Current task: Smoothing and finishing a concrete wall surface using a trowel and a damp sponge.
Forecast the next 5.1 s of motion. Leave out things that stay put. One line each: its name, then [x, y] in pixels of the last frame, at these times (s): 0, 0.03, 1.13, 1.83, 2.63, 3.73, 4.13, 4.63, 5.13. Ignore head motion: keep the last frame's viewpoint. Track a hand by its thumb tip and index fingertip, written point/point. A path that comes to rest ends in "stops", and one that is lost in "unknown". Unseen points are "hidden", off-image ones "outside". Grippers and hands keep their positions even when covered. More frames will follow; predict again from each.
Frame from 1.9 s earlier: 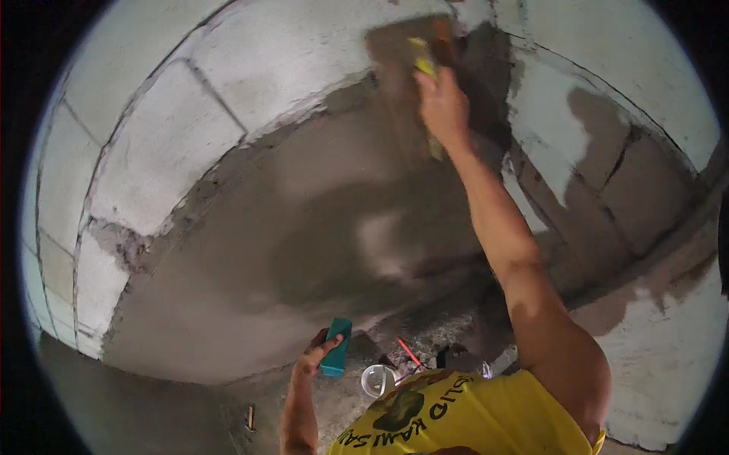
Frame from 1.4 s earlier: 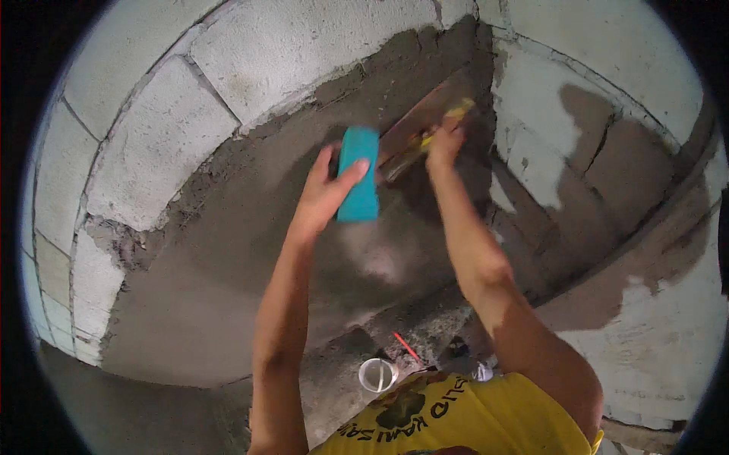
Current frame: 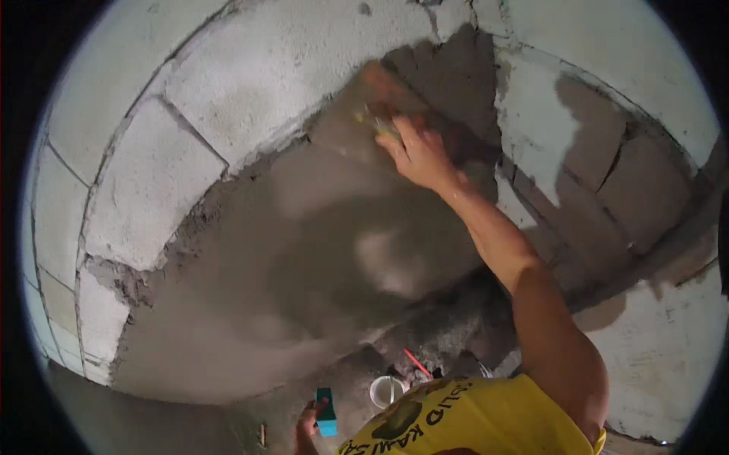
rectangular trowel with yellow handle: [390, 127] [401, 131] [443, 144] [431, 189] [461, 164] [466, 197] [455, 185] [455, 186] [436, 226]
teal sponge: [326, 412] [325, 409] [362, 337] [361, 335] [330, 405] [335, 396] [360, 353] [371, 318] [373, 331]
left hand: [322, 399]/[319, 402] [322, 398]/[318, 400] [377, 329]/[365, 314] [367, 331]/[354, 311] [335, 397]/[330, 397] [343, 386]/[340, 385] [373, 347]/[369, 337] [377, 313]/[363, 297] [380, 321]/[378, 310]
right hand: [406, 137]/[415, 125] [414, 135]/[424, 123] [462, 138]/[460, 135] [459, 168]/[454, 167] [451, 165]/[458, 162] [469, 189]/[469, 188] [464, 175]/[461, 175] [468, 165]/[462, 165] [457, 205]/[461, 199]

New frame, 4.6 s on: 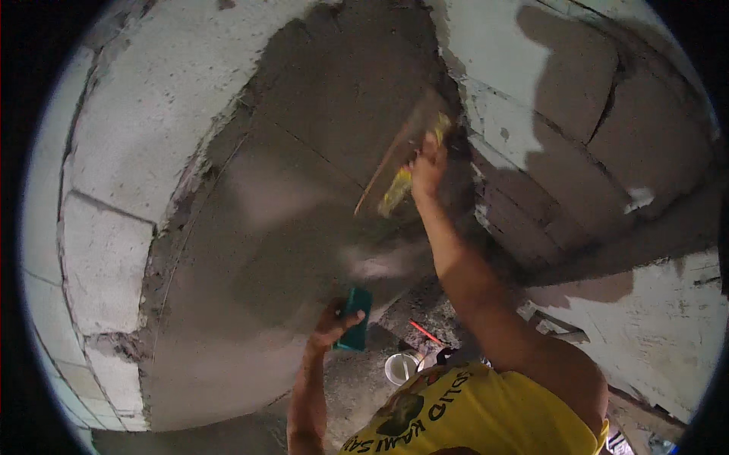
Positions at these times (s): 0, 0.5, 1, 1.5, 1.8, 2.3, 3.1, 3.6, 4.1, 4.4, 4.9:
rectangular trowel with yellow handle: [408, 159] [400, 205] [399, 196] [432, 200] [421, 154] [392, 196] [417, 160] [369, 172] [317, 180] [342, 178] [394, 105]
teal sponge: [354, 318] [359, 332] [356, 343] [414, 274] [359, 309] [331, 382] [368, 296] [337, 316] [323, 406] [336, 399] [344, 414]
left hand: [358, 314]/[342, 298] [362, 322]/[360, 309] [357, 334]/[347, 325] [416, 263]/[404, 239] [355, 304]/[344, 288] [340, 365]/[330, 361] [369, 283]/[360, 259] [337, 300]/[322, 289] [323, 387]/[315, 385] [336, 384]/[331, 381] [345, 401]/[338, 400]
right hand: [417, 134]/[412, 134] [417, 178]/[422, 169] [418, 171]/[411, 175] [447, 189]/[451, 185] [426, 138]/[422, 143] [410, 167]/[415, 160] [400, 146]/[405, 145] [408, 138]/[405, 138] [352, 146]/[353, 143] [350, 153]/[354, 146] [391, 83]/[404, 79]

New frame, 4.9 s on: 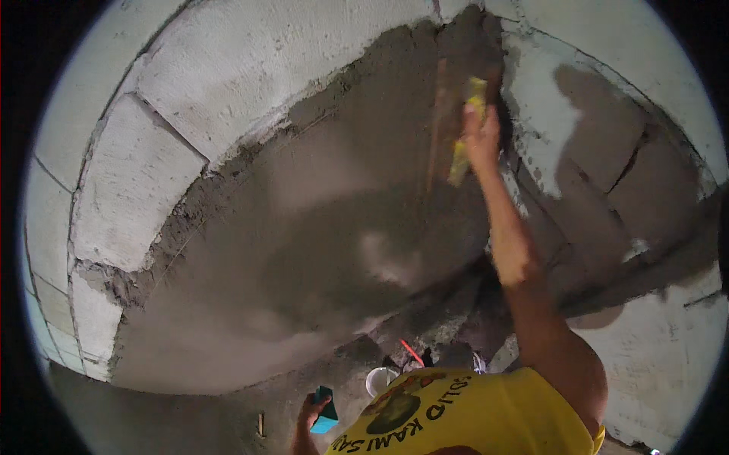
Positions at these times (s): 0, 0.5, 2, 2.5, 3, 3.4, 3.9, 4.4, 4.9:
rectangular trowel with yellow handle: [464, 127] [507, 140] [465, 207] [473, 193] [432, 187] [427, 351] [431, 363] [429, 371] [412, 338]
teal sponge: [323, 411] [336, 394] [330, 417] [354, 384] [350, 399] [377, 398] [388, 381] [397, 397] [402, 360]
left hand: [329, 398]/[321, 396] [341, 382]/[335, 380] [319, 399]/[320, 402] [365, 361]/[362, 361] [358, 385]/[352, 383] [381, 392]/[371, 383] [394, 384]/[382, 376] [395, 393]/[390, 387] [398, 357]/[397, 348]
right hand: [468, 108]/[476, 108] [505, 134]/[512, 128] [468, 189]/[464, 191] [485, 179]/[488, 179] [449, 165]/[449, 164] [437, 332]/[435, 333] [434, 355]/[434, 354] [432, 360]/[433, 360] [411, 342]/[408, 344]

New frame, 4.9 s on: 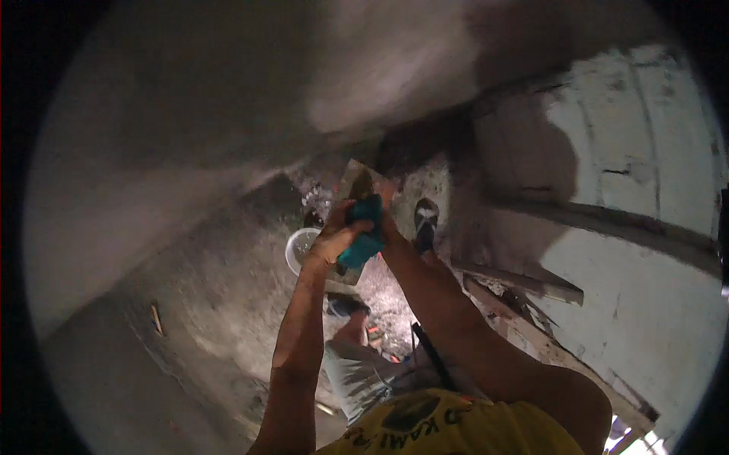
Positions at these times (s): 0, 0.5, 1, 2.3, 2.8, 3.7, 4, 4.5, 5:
rectangular trowel with yellow handle: [364, 191] [531, 120] [634, 25] outside [592, 7] [618, 16] hidden [603, 26] [495, 80]
teal sponge: [362, 231] [569, 128] [334, 203] [371, 129] [264, 361] [298, 277] [287, 288] [303, 269] [363, 204]
left hand: [361, 227]/[350, 208] [594, 136]/[565, 78] [323, 196]/[320, 183] [346, 124]/[353, 118] [246, 350]/[258, 347] [277, 268]/[292, 261] [274, 274]/[287, 264] [283, 260]/[297, 254] [323, 214]/[325, 200]
right hand: [363, 198]/[355, 199] [518, 121]/[519, 112] [647, 27]/[645, 26] [618, 2]/[612, 4] [625, 21]/[609, 11] [635, 24]/[629, 22] unknown

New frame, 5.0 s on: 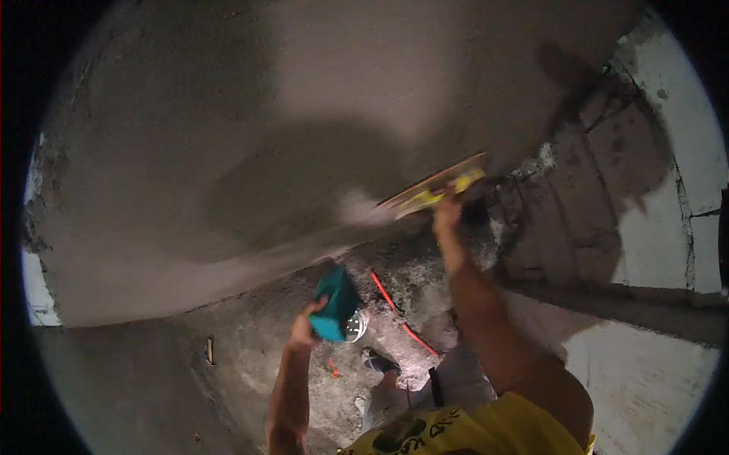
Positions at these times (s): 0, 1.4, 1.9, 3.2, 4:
rectangular trowel with yellow handle: [436, 189] [400, 182] [407, 165] [421, 127] [417, 273]
teal sponge: [334, 304] [276, 388] [276, 386] [252, 370] [284, 362]
left hand: [306, 311]/[313, 301] [265, 372]/[273, 364] [266, 372]/[278, 362] [272, 353]/[285, 343] [307, 348]/[302, 339]
right hand: [432, 182]/[434, 179] [428, 171]/[427, 163] [442, 157]/[434, 154] [402, 168]/[386, 132] [392, 297]/[392, 284]

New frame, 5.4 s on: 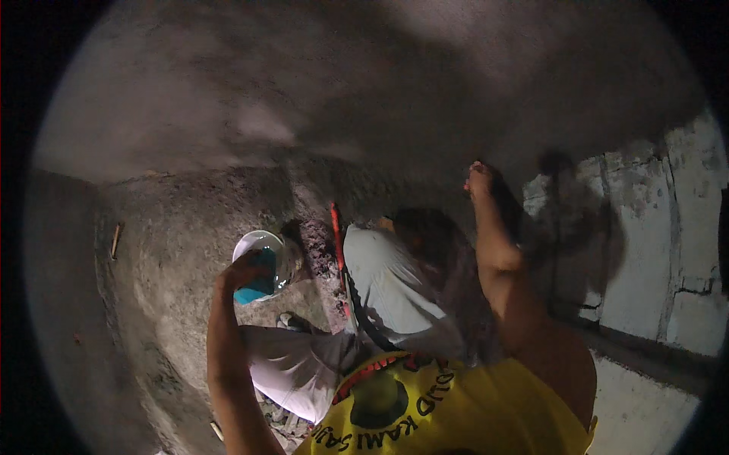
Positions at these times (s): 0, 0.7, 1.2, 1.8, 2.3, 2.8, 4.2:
teal sponge: [257, 276] [268, 278] [231, 300] [136, 371] [136, 371] hidden hidden
nail with thin guide string: [477, 163] [487, 166] [443, 179] hidden hidden hidden hidden
left hand: [269, 278]/[259, 254] [271, 282]/[260, 259] [273, 276]/[263, 255] [201, 241]/[199, 232] unknown
right hand: [469, 164]/[464, 165] [472, 168]/[470, 174] [440, 181]/[438, 185] unknown

